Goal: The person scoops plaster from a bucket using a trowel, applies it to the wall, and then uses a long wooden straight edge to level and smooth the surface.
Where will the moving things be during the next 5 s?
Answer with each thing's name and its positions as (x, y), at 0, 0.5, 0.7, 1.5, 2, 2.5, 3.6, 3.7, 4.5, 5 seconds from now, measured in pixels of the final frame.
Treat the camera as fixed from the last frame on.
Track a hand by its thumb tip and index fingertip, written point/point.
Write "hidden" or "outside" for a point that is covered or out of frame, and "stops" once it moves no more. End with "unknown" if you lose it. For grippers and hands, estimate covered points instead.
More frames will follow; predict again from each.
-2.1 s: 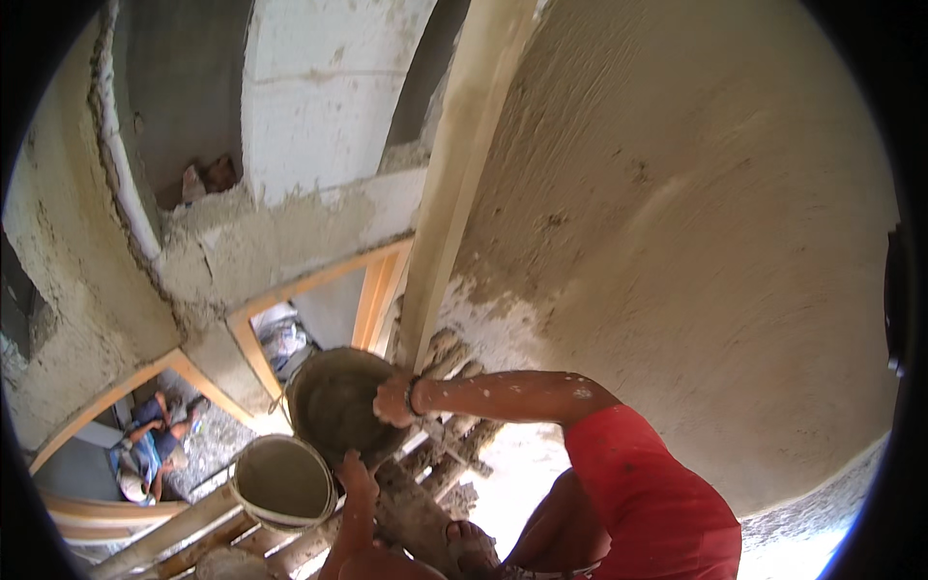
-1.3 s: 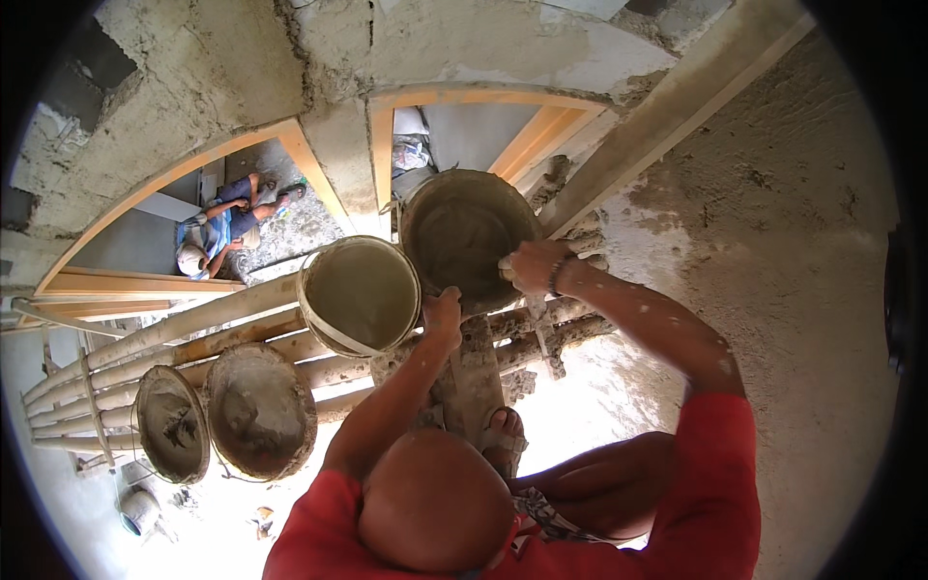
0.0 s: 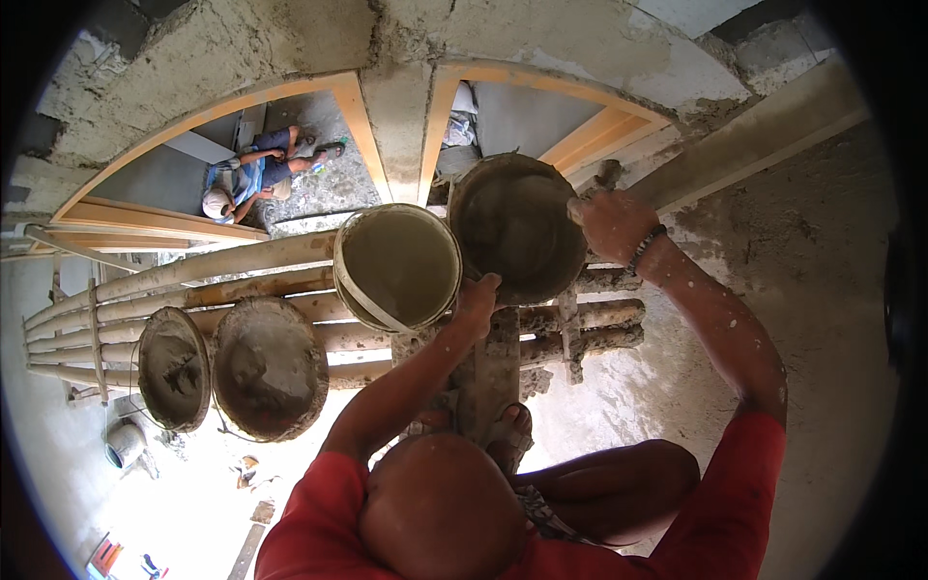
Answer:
dark plaster bucket: (515, 229) (505, 227) (511, 223) (556, 254) (535, 312) (536, 316) (537, 318) (536, 319) (544, 321) (557, 331)
wooden-handled trowel: (558, 206) (517, 248) (536, 224) (578, 294) (559, 315) (592, 318) (555, 350) (553, 365) (589, 348) (605, 348)
left hand: (496, 277)/(484, 268) (499, 289)/(499, 273) (492, 271)/(486, 263) (515, 301)/(518, 277) (488, 356)/(491, 331) (484, 357)/(489, 342) (487, 363)/(491, 338) (485, 362)/(490, 337) (498, 356)/(503, 334) (512, 371)/(512, 332)
right hand: (582, 216)/(581, 213) (558, 270)/(560, 273) (555, 242)/(555, 243) (610, 320)/(608, 320) (578, 341)/(574, 330) (613, 347)/(608, 330) (584, 382)/(579, 368) (589, 394)/(581, 383) (611, 361)/(613, 352) (630, 375)/(634, 363)

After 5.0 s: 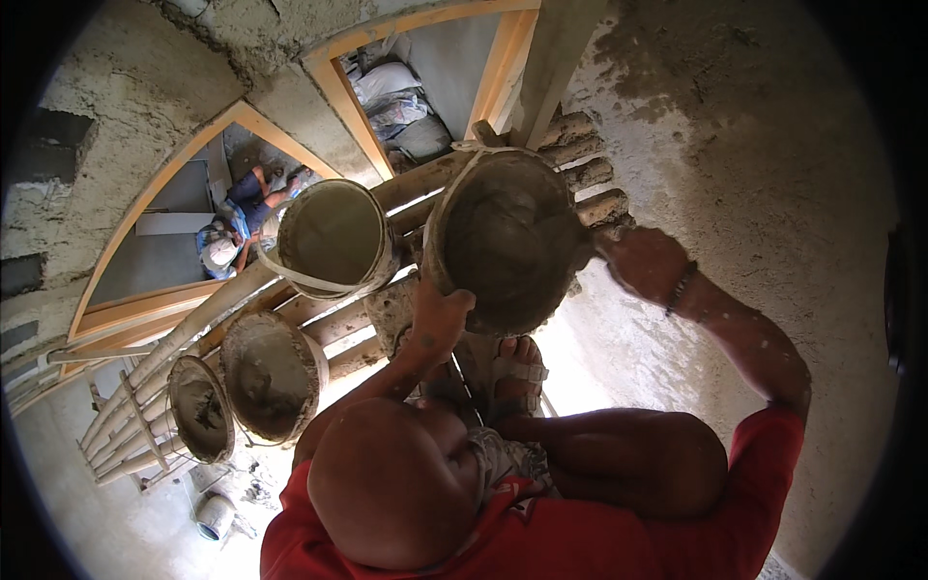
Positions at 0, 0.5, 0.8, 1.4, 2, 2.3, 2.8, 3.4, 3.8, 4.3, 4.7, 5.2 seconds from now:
wooden-handled trowel: (568, 241) (537, 266) (533, 252) (584, 245) (669, 203) (565, 231) (526, 263) (594, 248) (804, 91) (570, 229) (518, 262) (617, 214)
left hand: (468, 297)/(460, 259) (464, 298)/(457, 257) (458, 297)/(451, 259) (446, 297)/(449, 271) (456, 293)/(452, 261) (469, 295)/(462, 256) (457, 296)/(452, 262) (447, 298)/(447, 266) (459, 300)/(458, 267) (464, 296)/(454, 253) (459, 296)/(456, 266) (454, 293)/(451, 260)
right hand: (608, 259)/(609, 246) (578, 288)/(581, 265) (574, 286)/(575, 259) (669, 299)/(670, 257) (713, 255)/(709, 223) (608, 257)/(602, 242) (572, 288)/(567, 266) (688, 296)/(682, 253) (818, 124)/(818, 117) (618, 258)/(604, 238) (566, 288)/(559, 266) (693, 273)/(694, 237)

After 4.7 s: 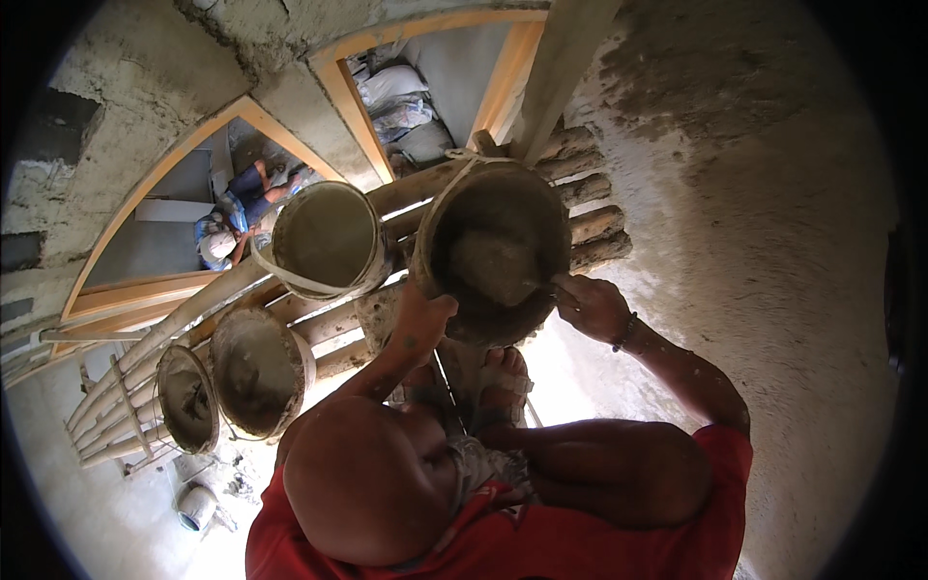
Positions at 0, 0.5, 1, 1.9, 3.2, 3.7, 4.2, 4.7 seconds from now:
dark plaster bucket: (493, 251) (495, 252) (473, 248) (492, 250) (511, 252) (505, 254) (498, 252) (497, 251)
wooden-handled trowel: (513, 273) (599, 231) (852, 137) (516, 283) (824, 258) (519, 278) (522, 271) (617, 202)
left hand: (452, 303)/(452, 272) (447, 299)/(446, 266) (429, 302)/(423, 273) (452, 301)/(450, 268) (463, 297)/(460, 248) (462, 298)/(452, 248) (454, 301)/(450, 259) (448, 301)/(448, 259)
right hand: (559, 302)/(554, 280) (686, 294)/(690, 259) (830, 167)/(830, 162) (560, 314)/(558, 291) (797, 272)/(790, 237) (546, 301)/(538, 288) (565, 305)/(564, 286) (676, 256)/(682, 237)

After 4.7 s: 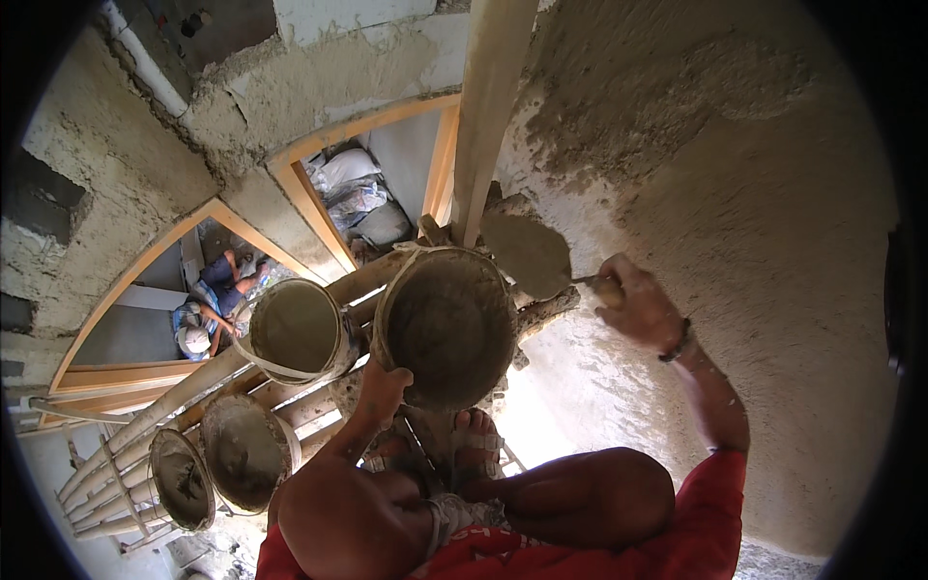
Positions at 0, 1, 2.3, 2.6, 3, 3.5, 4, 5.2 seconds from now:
dark plaster bucket: (444, 328) (450, 329) (452, 362) (454, 372) (451, 375) (448, 371) (444, 354) (457, 361)
wooden-handled trowel: (545, 264) (625, 187) (497, 390) (497, 390) (497, 390) (497, 390) hidden (484, 388)
long wooden straight edge: (489, 109) (489, 109) (489, 109) (481, 90) (416, 111) (302, 166) outside (280, 207)
left hand: (407, 377)/(403, 340) (410, 379)/(407, 353) (411, 406)/(402, 378) (410, 417)/(400, 391) (415, 418)/(391, 376) (416, 418)/(392, 378) (414, 382)/(404, 354) (416, 396)/(420, 367)
right hand: (602, 300)/(605, 283) (718, 223)/(679, 195) outside outside unknown

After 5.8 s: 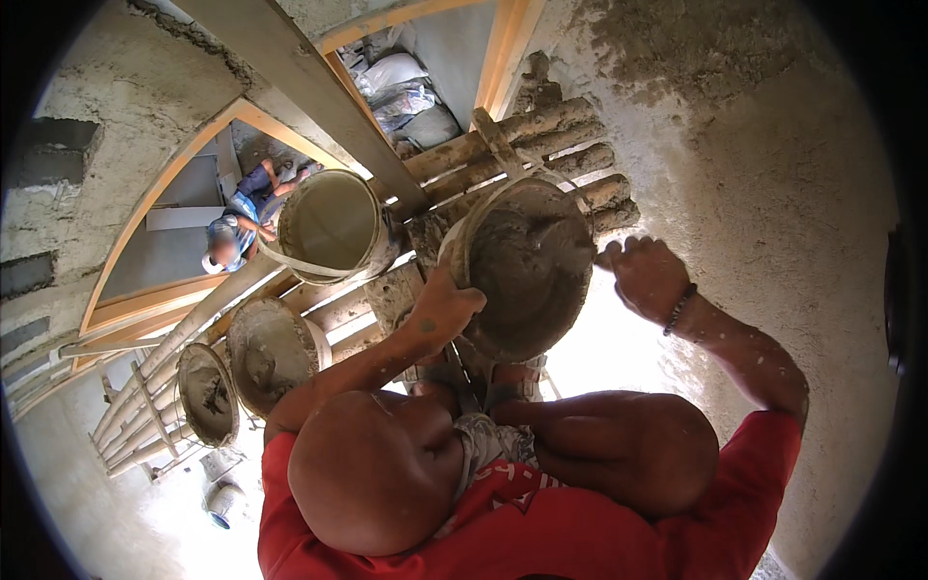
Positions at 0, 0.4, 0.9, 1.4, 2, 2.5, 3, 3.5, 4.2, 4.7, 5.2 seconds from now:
dark plaster bucket: (519, 268) (520, 269) (502, 257) (504, 258) (501, 257) (508, 260) (507, 260) (510, 256) (518, 262) (515, 266) (504, 259)
wooden-handled trowel: (571, 248) (531, 282) (561, 200) (676, 10) (569, 231) (526, 264) (550, 186) (725, 5) (566, 259) (535, 275) (597, 115)
left hand: (478, 295)/(479, 245) (472, 298)/(473, 262) (450, 294)/(458, 259) (451, 300)/(456, 263) (454, 293)/(453, 250) (468, 293)/(466, 262) (460, 294)/(464, 250) (459, 292)/(460, 257) (473, 295)/(469, 244) (472, 293)/(474, 254) (456, 291)/(461, 260)
right hand: (620, 268)/(624, 259) (586, 308)/(587, 297) (631, 251)/(642, 214) (690, 24)/(695, 31) (639, 252)/(637, 235) (586, 284)/(578, 263) (621, 226)/(623, 197) (732, 8)/(734, 11) (598, 279)/(592, 266) (588, 305)/(580, 289) (708, 184)/(696, 136)

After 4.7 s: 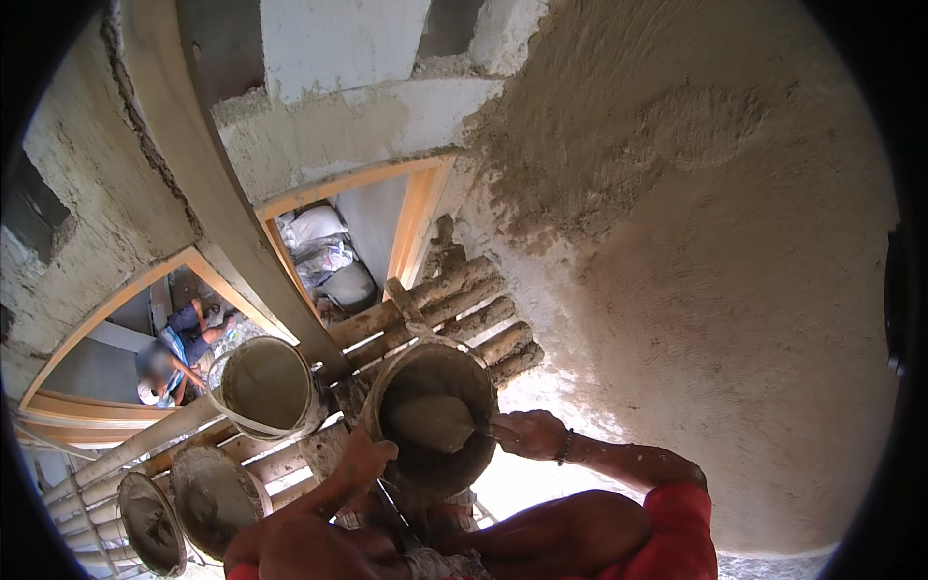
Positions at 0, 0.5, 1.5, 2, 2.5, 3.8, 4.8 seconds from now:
wooden-handled trowel: (450, 425) (477, 297) (464, 430) (449, 414) (499, 208) (455, 428) (624, 222)
right hand: (501, 442)/(491, 430) (570, 330)/(558, 294) (496, 439)/(489, 428) (498, 438)/(491, 415) (610, 259)/(599, 208) (477, 448)/(467, 436) (740, 284)/(690, 256)

